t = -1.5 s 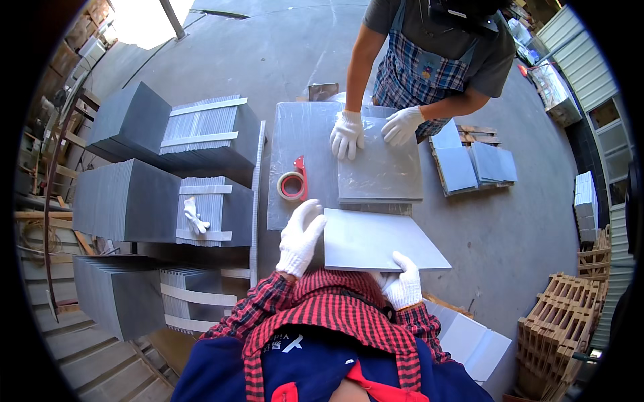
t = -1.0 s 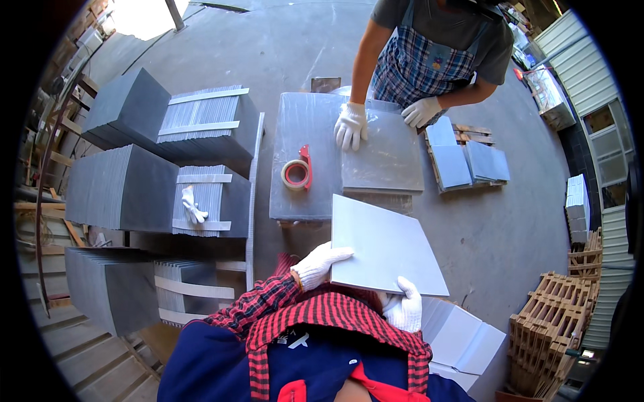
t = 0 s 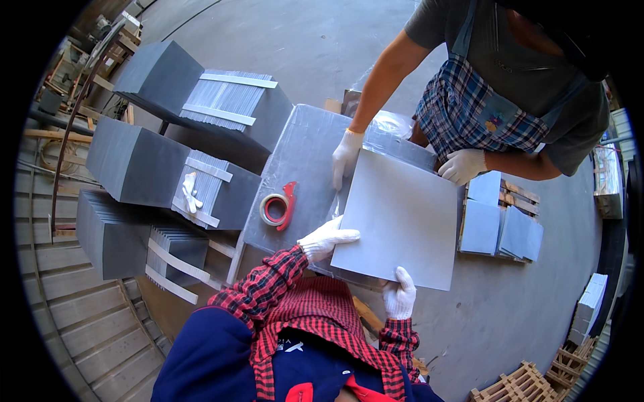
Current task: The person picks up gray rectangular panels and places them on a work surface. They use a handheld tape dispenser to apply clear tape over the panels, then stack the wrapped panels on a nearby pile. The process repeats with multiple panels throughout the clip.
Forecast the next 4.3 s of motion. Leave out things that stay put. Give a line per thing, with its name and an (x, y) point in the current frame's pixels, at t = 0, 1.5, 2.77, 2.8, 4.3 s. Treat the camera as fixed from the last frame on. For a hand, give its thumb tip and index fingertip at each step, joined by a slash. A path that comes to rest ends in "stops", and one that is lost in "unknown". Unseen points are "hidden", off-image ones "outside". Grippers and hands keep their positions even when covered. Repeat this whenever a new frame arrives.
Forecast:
gray square panel: (399, 218) (385, 212) (372, 205) (372, 205) (360, 201)
stack of gray panels: (377, 222) (377, 222) (377, 222) (377, 222) (376, 207)
left hand: (358, 233)/(363, 219) (323, 219)/(332, 218) (318, 253)/(307, 232) (324, 245)/(311, 224) (332, 230)/(329, 212)
right hand: (400, 271)/(398, 263) (403, 259)/(399, 250) (424, 259)/(424, 259) (432, 255)/(434, 254) (376, 262)/(404, 251)

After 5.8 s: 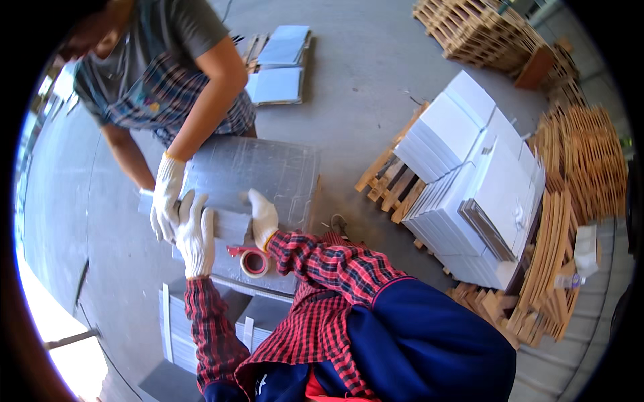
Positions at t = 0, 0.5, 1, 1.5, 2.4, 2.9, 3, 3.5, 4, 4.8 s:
stack of gray panels: (209, 219) (219, 227) (224, 220) stops
white cardboard box: (506, 196) (506, 196) (505, 190) (523, 188) (501, 132) (375, 222) (351, 238) (284, 257) (265, 241) (315, 285)
left hand: (206, 213)/(203, 200) (220, 220)/(206, 205) (431, 201)/(419, 189) (476, 201)/(463, 192) (418, 199)/(410, 188) (349, 259)/(336, 253) (329, 271)/(317, 267) (285, 274)/(266, 270) (260, 284)/(249, 269) (301, 304)/(270, 294)
right hand: (251, 194)/(243, 197) (344, 216)/(344, 215) (507, 210)/(519, 208) (507, 215)/(514, 214) (516, 149)/(505, 142) (417, 99)/(400, 89) (394, 91)/(373, 84) (317, 101)/(294, 77) (284, 132)/(269, 147) (313, 147)/(303, 150)

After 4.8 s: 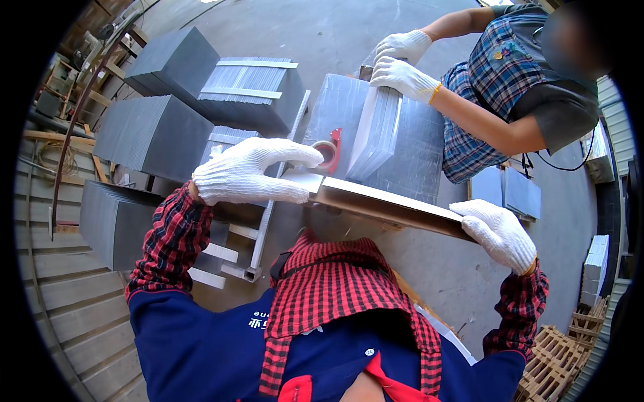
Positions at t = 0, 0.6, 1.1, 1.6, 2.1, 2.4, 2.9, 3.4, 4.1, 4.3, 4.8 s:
white cardboard box: (387, 208) (384, 204) (398, 228) (404, 188) (397, 205) (416, 205) (436, 191) (419, 203) (448, 206) (450, 213) (456, 227)
left hand: (301, 196)/(314, 163) (312, 138)/(316, 124) (345, 245)/(348, 179) (339, 219)/(362, 153) (350, 196)/(350, 183) (349, 200)/(348, 184) (389, 211)/(387, 183) (378, 221)/(386, 208) (401, 231)/(417, 231) (427, 235)/(430, 232) (419, 251)/(421, 245)
right hand: (466, 220)/(458, 211) (470, 208)/(457, 197) (447, 198)/(438, 200) (451, 176)/(463, 157) (439, 219)/(449, 207) (491, 227)/(495, 181) (490, 211)/(498, 204) (458, 206)/(468, 176) (467, 193)/(470, 171) (462, 194)/(460, 185) (500, 239)/(525, 242)

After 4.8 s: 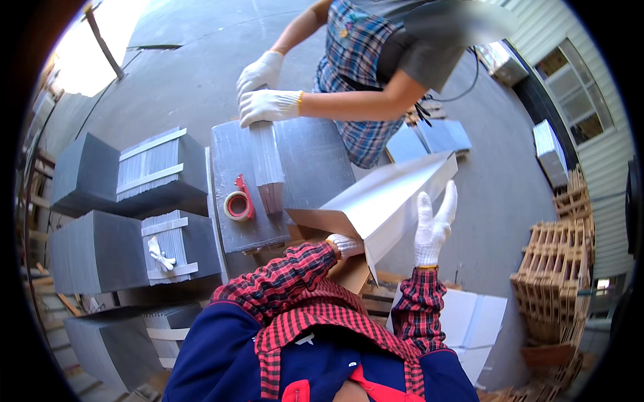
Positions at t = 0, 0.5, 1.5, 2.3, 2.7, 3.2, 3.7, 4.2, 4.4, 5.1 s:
white cardboard box: (382, 206) (419, 245) (452, 236) (371, 175) (332, 107) (297, 85) (286, 80) (224, 101) (226, 107) (257, 152)
left hand: (364, 242)/(365, 236) (412, 293)/(420, 282) (301, 131)/(317, 131) (300, 79)/(312, 78) (271, 63)/(281, 62) (267, 76)/(276, 71) (239, 3)/outside (249, 8)/outside (250, 19)/(269, 7) (263, 97)/(280, 82)
right hand: (423, 197)/(451, 185) (436, 314)/(427, 297) (397, 314)/(418, 298) unknown

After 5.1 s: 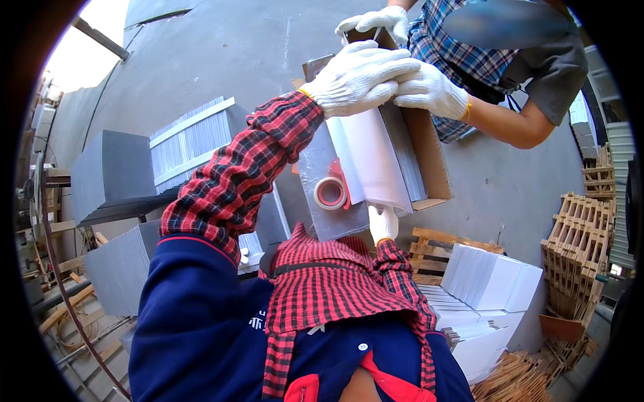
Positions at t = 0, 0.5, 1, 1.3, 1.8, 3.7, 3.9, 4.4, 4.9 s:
white cardboard box: (380, 146) (379, 140) (378, 132) (382, 135) (355, 125) (369, 123) stops
red tape dispenser: (331, 191) (331, 191) (331, 191) (331, 191) hidden (404, 292) (415, 299) (416, 310) (394, 242)
left hand: (393, 82)/(410, 64) (393, 75)/(411, 55) (375, 72)/(342, 41) (382, 74)/(345, 51) (326, 92)/(319, 79) (353, 272)/(356, 276) (373, 271)/(376, 287) (384, 254)/(390, 268) (350, 164)/(387, 193)
right hand: (370, 202)/(377, 207) (407, 175)/(417, 159) (403, 166)/(408, 152) (430, 195)/(428, 162) (371, 186)/(385, 155) (403, 280)/(402, 258) (415, 283)/(420, 261) (421, 286)/(439, 269) (422, 251)/(444, 227)

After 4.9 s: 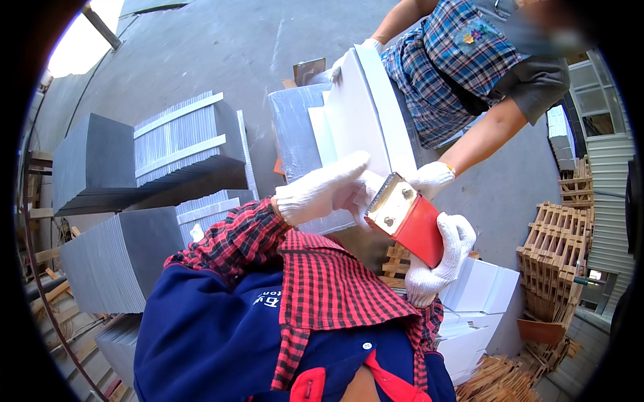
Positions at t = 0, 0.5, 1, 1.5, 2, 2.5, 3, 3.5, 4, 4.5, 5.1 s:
white cardboard box: (367, 121) (367, 121) (367, 121) (367, 121) (367, 121) (365, 134) (363, 146) (361, 141) (362, 138) (373, 130) (378, 135)
red tape dispenser: (406, 221) (416, 169) (384, 87) (383, 80) (397, 103) (425, 265) (416, 262) (373, 256) (305, 191) (314, 196) (314, 196)
left hand: (357, 154)/(385, 186) (351, 52)/(347, 68) (356, 48)/(345, 55) (320, 76)/(328, 61) (268, 140)/(281, 137) (362, 132)/(410, 135) (382, 188)/(417, 163) (390, 187)/(404, 184) (390, 196)/(394, 185) (382, 201)/(391, 184) (368, 192)/(385, 191)
right hand: (417, 243)/(440, 218) (418, 235)/(443, 203) (401, 166)/(416, 132) (399, 169)/(410, 132) (403, 181)/(415, 142) (405, 288)/(420, 265) (398, 273)/(408, 248) (365, 266)/(363, 257) (307, 207)/(312, 197) (433, 173)/(434, 168) (400, 148)/(429, 134)

